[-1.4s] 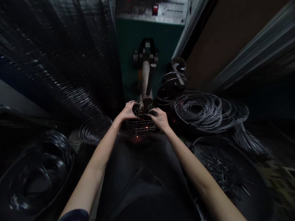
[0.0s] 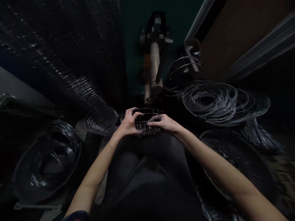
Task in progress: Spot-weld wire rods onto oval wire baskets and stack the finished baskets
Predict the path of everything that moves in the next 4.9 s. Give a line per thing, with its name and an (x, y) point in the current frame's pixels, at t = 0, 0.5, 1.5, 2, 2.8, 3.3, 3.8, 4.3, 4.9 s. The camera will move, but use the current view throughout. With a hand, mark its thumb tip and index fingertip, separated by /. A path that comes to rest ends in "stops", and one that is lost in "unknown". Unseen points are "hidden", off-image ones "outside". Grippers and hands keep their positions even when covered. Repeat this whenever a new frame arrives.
oval wire basket: (144, 122) (146, 122) (147, 118) (146, 116) (145, 112) (144, 108) (142, 106) (142, 106) (144, 137)
oval wire grid basket form: (145, 122) (147, 123) (148, 119) (147, 116) (146, 113) (145, 109) (142, 106) (143, 104) (141, 109)
left hand: (141, 131)/(142, 115) (148, 132)/(149, 121) (145, 125)/(145, 118) (147, 123)/(146, 115) (146, 116)/(145, 108) (145, 108)/(144, 101) (136, 94)/(134, 83) (139, 92)/(139, 92) (138, 124)/(140, 126)
right hand: (147, 124)/(147, 124) (151, 123)/(152, 124) (153, 127)/(148, 120) (156, 123)/(149, 119) (155, 114)/(149, 111) (154, 105)/(154, 104) (159, 90)/(156, 91) (158, 89)/(155, 91) (157, 92)/(156, 96)

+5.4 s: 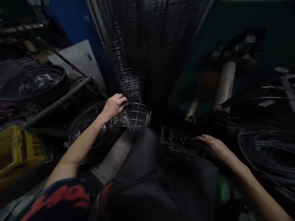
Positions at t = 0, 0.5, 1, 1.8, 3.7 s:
oval wire grid basket form: (182, 142) (203, 163) (173, 165) (174, 158) (174, 158)
thin wire ring: hidden hidden (271, 100) (182, 158) (174, 160)
left hand: (129, 105)/(127, 105) (142, 123)/(141, 122) (165, 138)/(165, 133) (164, 130)/(167, 127) (98, 136)/(95, 135)
right hand: (199, 139)/(193, 140) (247, 171)/(236, 167) (291, 110)/(280, 104) (224, 161)/(219, 156) unknown

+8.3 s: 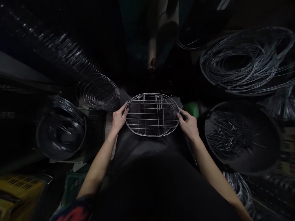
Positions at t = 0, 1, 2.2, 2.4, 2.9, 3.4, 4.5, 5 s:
oval wire grid basket form: (152, 115) (147, 113) (156, 107) (158, 104) (155, 103) (157, 88) (154, 83) (155, 78)
short wire rods: hidden hidden hidden (204, 115) (155, 106) (155, 91) (152, 83) (152, 75)
left hand: (128, 109)/(127, 102) (147, 100)/(151, 88) (151, 114)/(151, 89) (151, 114)/(153, 94) (147, 113)/(150, 94) (148, 100)/(149, 77) (146, 92)/(148, 70) (146, 85)/(146, 62)
right hand: (177, 114)/(175, 107) (219, 118)/(219, 115) unknown

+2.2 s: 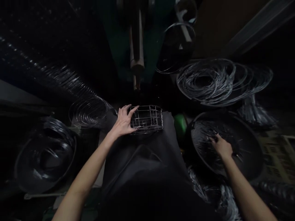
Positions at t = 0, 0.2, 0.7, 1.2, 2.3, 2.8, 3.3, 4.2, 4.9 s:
oval wire grid basket form: (144, 119) (146, 116) (143, 115) (142, 103) (140, 99) (140, 95) (135, 91) (135, 105) (141, 102)
short wire rods: hidden (186, 124) (142, 118) (141, 105) (138, 99) (138, 92) hidden hidden hidden
left hand: (140, 126)/(138, 104) (140, 126)/(140, 108) (136, 125)/(137, 108) (135, 113)/(135, 94) (133, 107)/(133, 89) (133, 101)/(132, 83) (132, 93)/(130, 75) (128, 116)/(119, 89) (137, 111)/(134, 92)

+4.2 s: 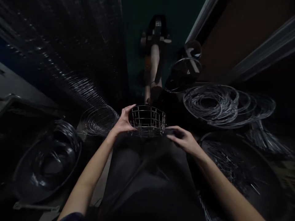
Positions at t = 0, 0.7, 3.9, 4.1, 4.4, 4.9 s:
oval wire grid basket form: (147, 121) (151, 119) (152, 140) (155, 136) (156, 131) (153, 130)
short wire rods: hidden hidden hidden hidden (202, 148) (157, 134)
left hand: (139, 131)/(134, 106) (147, 127)/(146, 109) (150, 150)/(148, 125) (151, 145)/(146, 120) (152, 141)/(149, 118) (148, 140)/(150, 123)
right hand: (167, 136)/(165, 131) (155, 124)/(149, 119) unknown

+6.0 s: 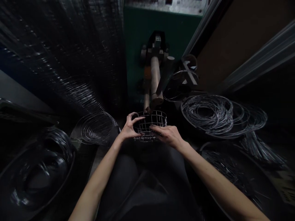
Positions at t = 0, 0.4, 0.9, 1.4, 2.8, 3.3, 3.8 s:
oval wire grid basket form: (148, 126) (148, 126) (146, 122) (146, 122) (145, 115) (146, 131) (149, 129)
left hand: (144, 134)/(143, 118) (143, 133)/(143, 116) (143, 125)/(142, 108) (142, 122)/(141, 106) (138, 125)/(125, 106) (145, 142)/(146, 123) (147, 137)/(148, 119)
right hand: (153, 132)/(149, 127) (152, 129)/(149, 124) (155, 120)/(154, 119) (155, 116)/(155, 116) (176, 153)/(175, 156) (154, 141)/(153, 141) (154, 135)/(149, 129)

